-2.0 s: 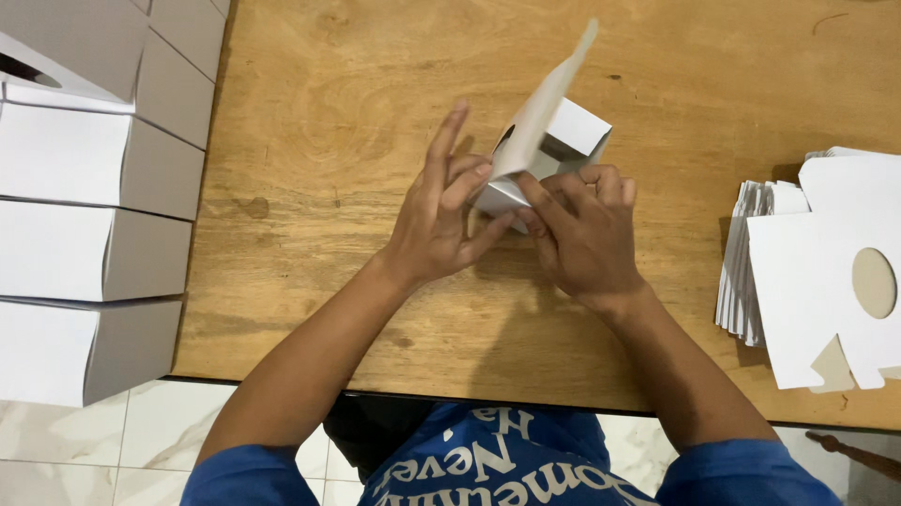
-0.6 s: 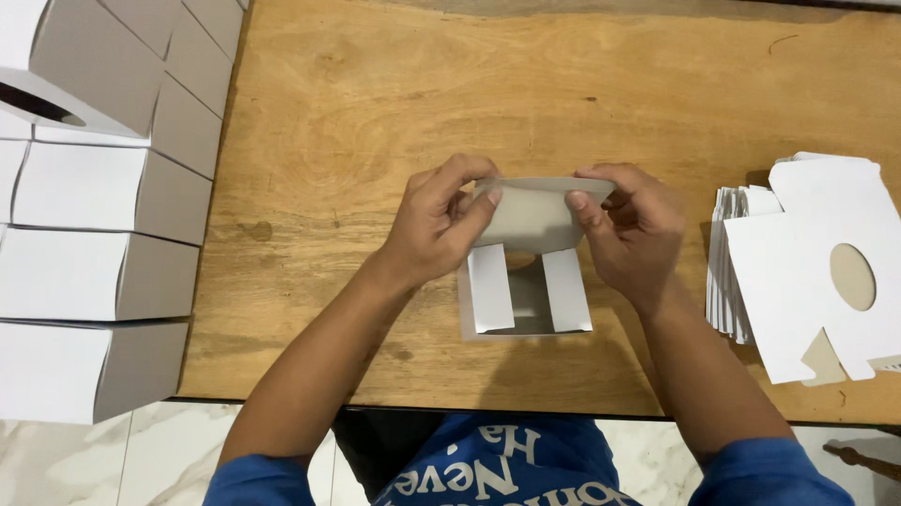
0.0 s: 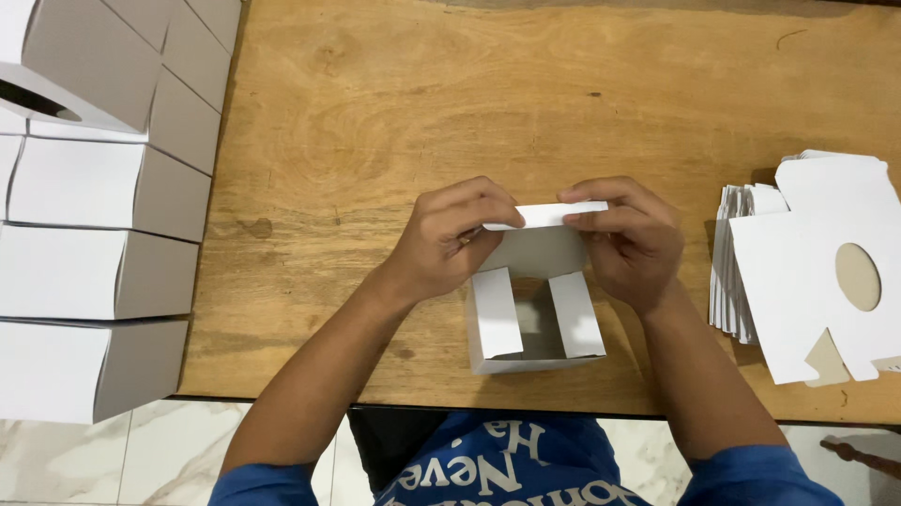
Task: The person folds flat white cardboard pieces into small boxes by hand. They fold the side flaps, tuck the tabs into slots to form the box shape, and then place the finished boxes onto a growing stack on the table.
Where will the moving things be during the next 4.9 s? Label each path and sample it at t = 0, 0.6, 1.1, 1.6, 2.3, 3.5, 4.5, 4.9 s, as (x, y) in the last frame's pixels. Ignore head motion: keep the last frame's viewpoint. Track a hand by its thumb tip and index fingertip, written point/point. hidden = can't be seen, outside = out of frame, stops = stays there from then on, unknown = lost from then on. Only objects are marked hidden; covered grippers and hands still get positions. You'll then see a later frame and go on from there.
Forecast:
white cardboard box with oval hole: (535, 298) (534, 300) (511, 272) (525, 254) (536, 243) (538, 242) (545, 225) (545, 218)
left hand: (509, 217)/(530, 223) (520, 230)/(531, 243) (509, 220)/(527, 217) (481, 220)/(496, 207) (470, 206)/(518, 200) (521, 314)/(519, 180) (544, 286)/(521, 188) (535, 271)/(528, 205)
right hand: (575, 209)/(565, 219) (550, 230)/(564, 238) (574, 234)/(564, 221) (570, 212)/(605, 169) (550, 230)/(540, 230) (536, 266)/(545, 252) (550, 264)/(531, 256) (555, 266)/(545, 254)

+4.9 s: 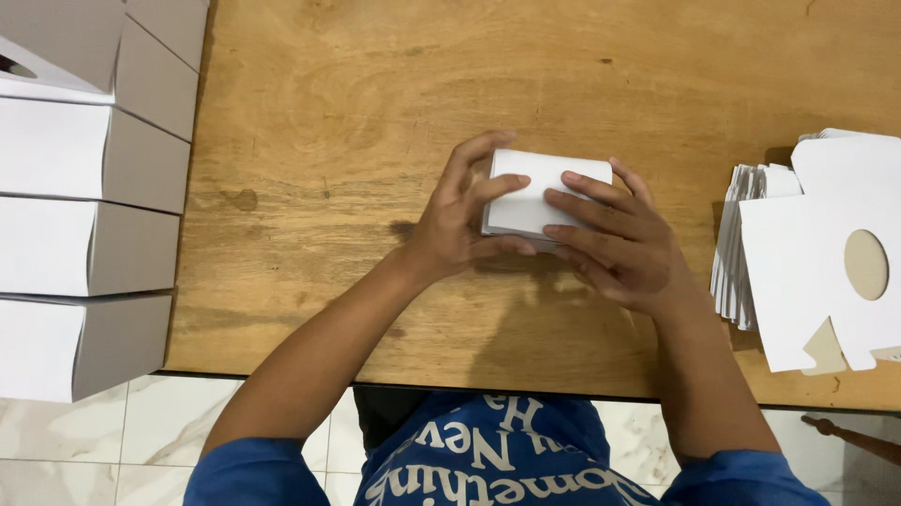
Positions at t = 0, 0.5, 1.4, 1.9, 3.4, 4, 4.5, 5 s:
white cardboard box with oval hole: (546, 197) (548, 197) (530, 176) (527, 175) (534, 130) (349, 136) (78, 92) (20, 55)
left hand: (533, 253)/(529, 182) (540, 240)/(545, 218) (538, 233)/(540, 209) (536, 229)/(528, 213) (471, 157)/(454, 163) (322, 294)/(273, 217) (10, 195)/outside outside
right hand: (555, 247)/(545, 236) (569, 241)/(544, 236) (555, 218)/(571, 192) (541, 219)/(550, 203) (501, 245)/(567, 143) (362, 232)/(357, 117) (70, 232)/outside (47, 212)/outside

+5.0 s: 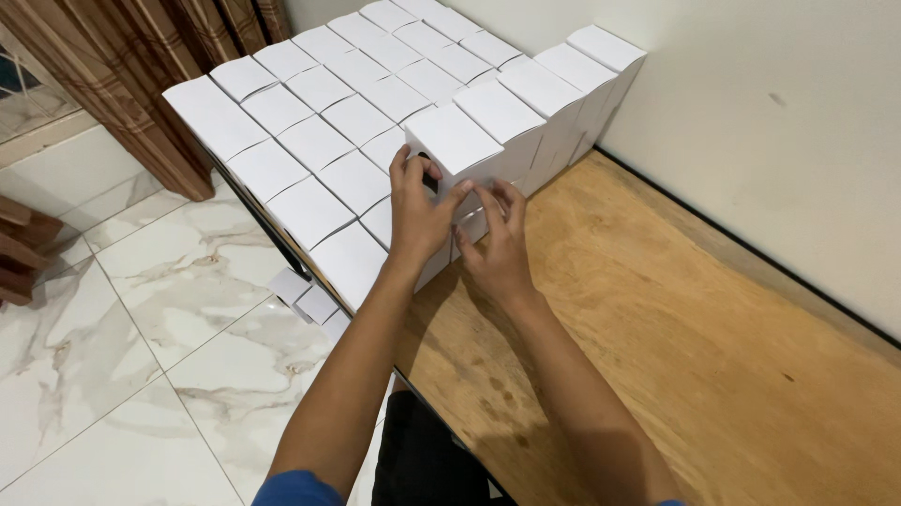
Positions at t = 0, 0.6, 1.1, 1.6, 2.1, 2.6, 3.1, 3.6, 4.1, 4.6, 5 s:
white cardboard box with oval hole: (453, 157) (457, 158) (451, 154) (502, 189) stops
white cardboard box blank with oval hole: outside outside outside outside outside outside outside outside (782, 384) (714, 411) (698, 413)
left hand: (471, 183)/(438, 178) (476, 187)/(452, 186) (477, 193)/(439, 193) (742, 415)/(721, 387) outside outside outside outside/(836, 478) (702, 358)/(702, 355) (687, 411)/(681, 354) (659, 395)/(651, 338)
right hand: (454, 229)/(474, 186) (468, 238)/(479, 186) (477, 248)/(484, 189) (693, 418)/(722, 366) outside outside outside outside (759, 406)/(851, 381) (691, 407)/(782, 378) (695, 404)/(784, 384)

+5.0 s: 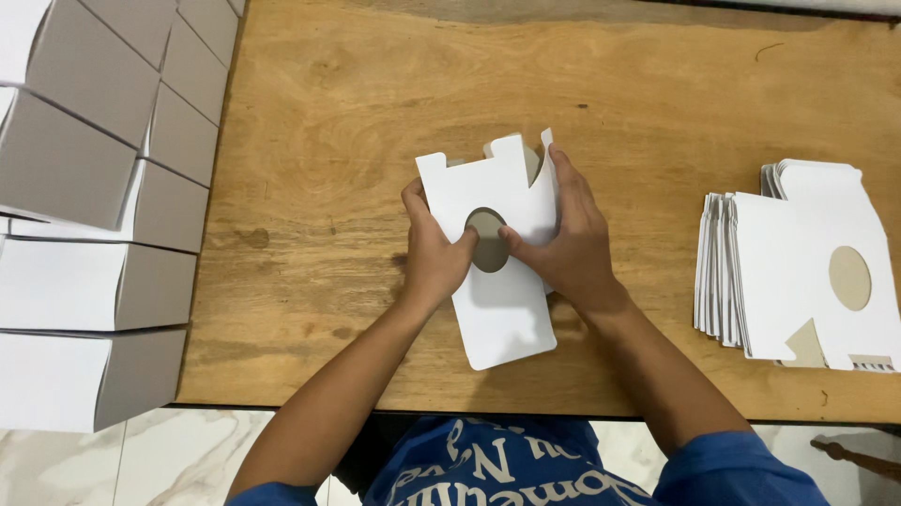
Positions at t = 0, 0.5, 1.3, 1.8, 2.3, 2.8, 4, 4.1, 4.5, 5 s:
white cardboard box blank with oval hole: (493, 246) (524, 235) (518, 232) (516, 235) (515, 234) (515, 232) (533, 205) (547, 200) (560, 214) (538, 195)
left hand: (470, 233)/(432, 180) (544, 237)/(550, 171) (546, 254)/(543, 180) (471, 194)/(479, 177) (451, 238)/(457, 163) (461, 258)/(460, 158) (539, 218)/(474, 75) (545, 210)/(518, 34) (535, 189)/(486, 55) (560, 190)/(474, 67)
right hand: (497, 224)/(556, 144) (562, 200)/(568, 156) (577, 215)/(570, 211) (584, 233)/(572, 228) (576, 236)/(573, 228) (576, 244)/(574, 225) (599, 227)/(620, 151) (651, 190)/(672, 105) (686, 157)/(726, 32) (561, 198)/(611, 78)

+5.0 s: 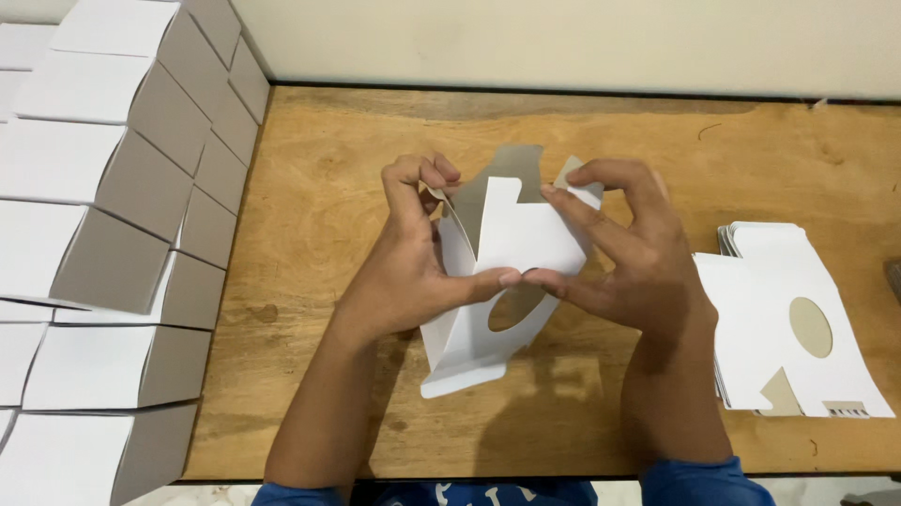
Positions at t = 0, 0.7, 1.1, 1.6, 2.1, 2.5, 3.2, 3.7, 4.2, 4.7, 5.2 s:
white cardboard box blank with oval hole: (504, 274) (509, 260) (532, 227) (530, 250) (538, 269) (550, 256) (540, 280) (525, 271) (531, 255) (541, 264) (541, 261)
left hand: (515, 274)/(442, 186) (524, 285)/(491, 203) (524, 247)/(488, 256) (534, 281)/(508, 188) (545, 294)/(510, 170) (536, 303)/(484, 197) (481, 318)/(479, 215) (482, 307)/(487, 211) (476, 305)/(465, 209) (496, 340)/(487, 263) (495, 319)/(498, 250)
right hand: (521, 277)/(548, 187) (538, 263)/(526, 245) (535, 242)/(532, 243) (537, 256)/(541, 246) (562, 240)/(552, 254) (566, 333)/(599, 245) (646, 352)/(662, 250) (591, 395)/(555, 262) (617, 355)/(596, 232) (545, 333)/(559, 218) (543, 322)/(582, 178)

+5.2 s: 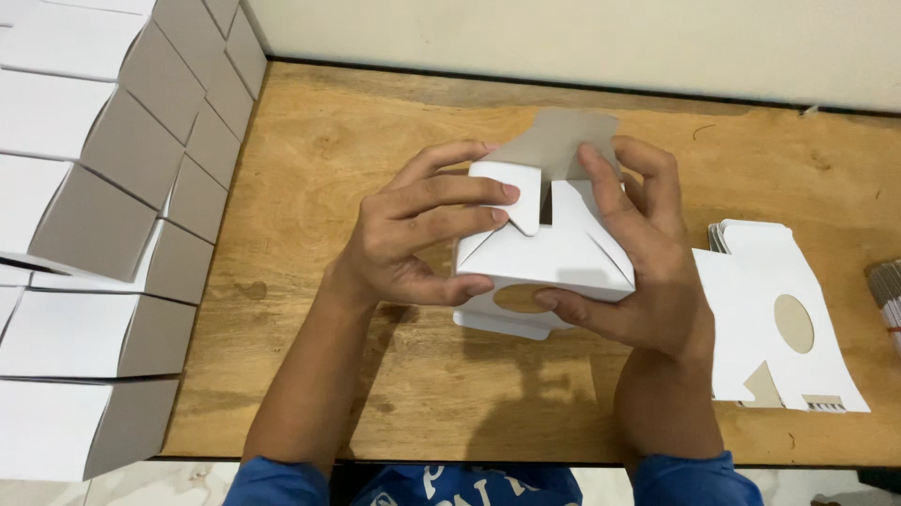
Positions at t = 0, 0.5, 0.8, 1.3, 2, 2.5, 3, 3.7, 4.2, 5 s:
white cardboard box blank with oval hole: (542, 236) (530, 256) (538, 242) (557, 221) (523, 269) (521, 264) (519, 247) (504, 225) (494, 235) (493, 233)
left hand: (496, 286)/(502, 217) (497, 285)/(482, 236) (494, 312)/(501, 222) (513, 326)/(471, 180) (497, 326)/(517, 230) (510, 326)/(529, 233) (527, 308)/(527, 232) (511, 322)/(506, 232) (494, 288)/(488, 260) (471, 269)/(480, 269)
right hand: (541, 296)/(587, 151) (536, 299)/(556, 179) (540, 304)/(556, 206) (586, 278)/(593, 254) (606, 278)/(594, 250) (541, 270)/(579, 256) (557, 249)/(543, 184) (522, 267)/(529, 235) (504, 285)/(503, 266) (516, 269)/(503, 264)

